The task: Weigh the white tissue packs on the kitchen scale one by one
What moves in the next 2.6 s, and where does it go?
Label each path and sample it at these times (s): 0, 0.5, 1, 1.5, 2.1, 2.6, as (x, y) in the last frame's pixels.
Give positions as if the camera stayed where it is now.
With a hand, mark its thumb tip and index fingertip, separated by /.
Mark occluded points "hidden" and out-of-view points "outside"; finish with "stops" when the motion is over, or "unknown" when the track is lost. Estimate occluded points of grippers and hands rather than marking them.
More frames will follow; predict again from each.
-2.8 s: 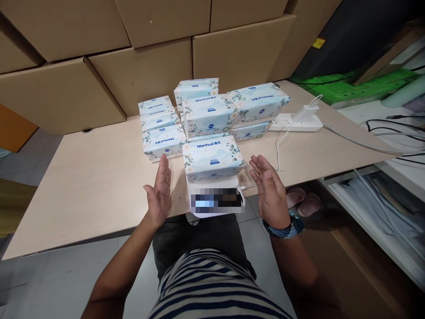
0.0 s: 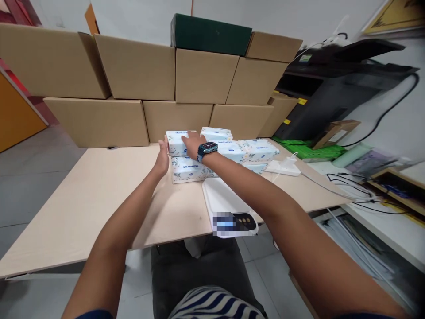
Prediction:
white floral tissue pack: (179, 143) (180, 143) (186, 142) (182, 141) (178, 133) (179, 130)
left hand: (156, 136)/(171, 131) (156, 141)/(168, 138) (149, 129)/(171, 122) (158, 132)/(175, 131) (151, 138)/(164, 138) (157, 131)/(170, 134)
right hand: (188, 147)/(181, 136) (189, 151)/(181, 137) (214, 150)/(208, 130) (195, 154)/(186, 135) (182, 142)/(175, 126) (176, 138)/(173, 116)

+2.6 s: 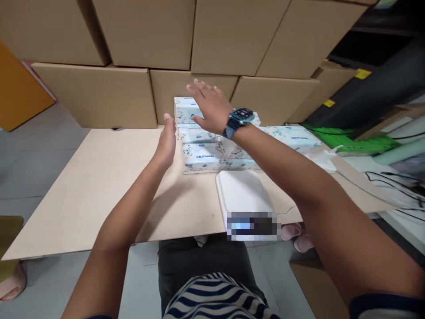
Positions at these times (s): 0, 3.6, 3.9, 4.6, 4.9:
white floral tissue pack: (194, 134) (192, 65) (299, 164) (265, 178) (265, 178)
left hand: (166, 109)/(181, 113) (142, 62)/(168, 34) unknown
right hand: (189, 119)/(187, 88) (215, 56)/(233, 22) (299, 201)/(351, 158) (338, 200)/(323, 178) (328, 204)/(321, 183)

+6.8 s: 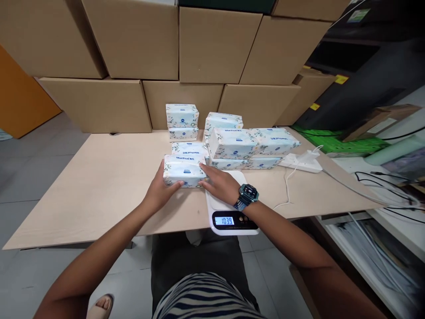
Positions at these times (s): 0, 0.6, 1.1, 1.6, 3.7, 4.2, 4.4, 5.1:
white floral tissue pack: (184, 171) (192, 141) (190, 141) (181, 135) (181, 123) stops
white floral tissue pack: (189, 149) (189, 149) (184, 153) (180, 157) (182, 143) stops
white floral tissue pack: (232, 143) (232, 143) (232, 143) (232, 143) (238, 145) (238, 178) stops
left hand: (183, 180)/(172, 156) (191, 156)/(180, 129) unknown
right hand: (200, 182)/(196, 164) (205, 154)/(201, 143) (204, 151)/(198, 137) (192, 147)/(179, 133) unknown

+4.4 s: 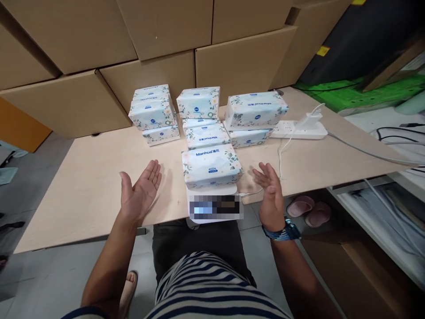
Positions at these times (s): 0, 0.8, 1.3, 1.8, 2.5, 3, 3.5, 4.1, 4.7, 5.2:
white floral tissue pack: (211, 166) (211, 166) (205, 158) (202, 120) (198, 119) (196, 111) (192, 107) (193, 103) stops
white floral tissue pack: (207, 136) (207, 136) (207, 136) (207, 136) (198, 144) (196, 135) (193, 129) (194, 126) (200, 124) (200, 124)
white floral tissue pack: (256, 110) (256, 110) (256, 110) (256, 110) (256, 110) (256, 110) (256, 110) (256, 110) (256, 110) (260, 100)
left hand: (121, 170)/(158, 157) (144, 177)/(168, 158) (193, 197)/(174, 154) (195, 141)/(178, 112) (196, 144)/(183, 122) (196, 136)/(176, 114) (188, 128)/(184, 124) (191, 121)/(191, 119) (223, 116)/(215, 110) (248, 111)/(227, 93)
right hand: (268, 188)/(266, 163) (269, 181)/(269, 160) (218, 185)/(229, 152) (218, 135)/(224, 115) (211, 137)/(221, 122) (205, 128)/(224, 105) (200, 125)/(220, 104) (199, 123)/(219, 104) (281, 114)/(284, 108) (288, 102)/(278, 95)

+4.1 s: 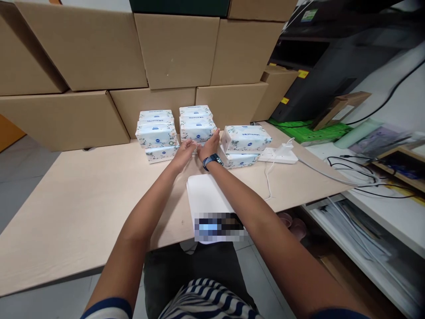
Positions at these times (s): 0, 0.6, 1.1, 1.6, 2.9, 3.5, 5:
white floral tissue pack: (246, 139) (246, 139) (254, 131) (238, 137) (218, 181) stops
left hand: (196, 142)/(195, 141) (229, 141)/(218, 134) (251, 138)/(229, 122) (218, 165)/(212, 130) (165, 187)/(175, 168) (168, 186)/(178, 169) (192, 193)/(193, 169)
right hand: (200, 144)/(218, 130) (272, 143)/(272, 138) (279, 134)/(269, 129) (266, 160)/(258, 135) (276, 191)/(263, 176) (270, 190)/(257, 176) (237, 201)/(241, 173)

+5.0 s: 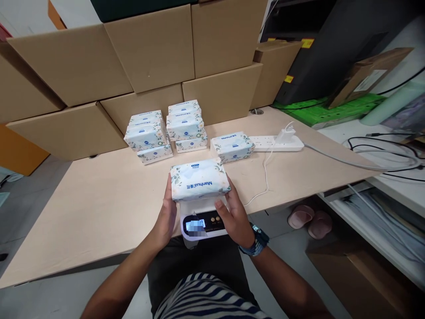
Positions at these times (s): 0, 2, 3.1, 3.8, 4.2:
white floral tissue pack: (199, 179) (212, 122) (213, 119) stops
white floral tissue pack: (232, 146) (232, 146) (226, 131) (199, 182) (199, 182)
left hand: (163, 195)/(173, 170) (161, 150)/(166, 152) (201, 118)/(206, 116) (147, 178)/(157, 175) (138, 182)/(154, 176)
right hand: (214, 200)/(222, 170) (214, 110)/(220, 114) (251, 123)/(252, 119) (252, 176)/(248, 163) (259, 179)/(253, 164)

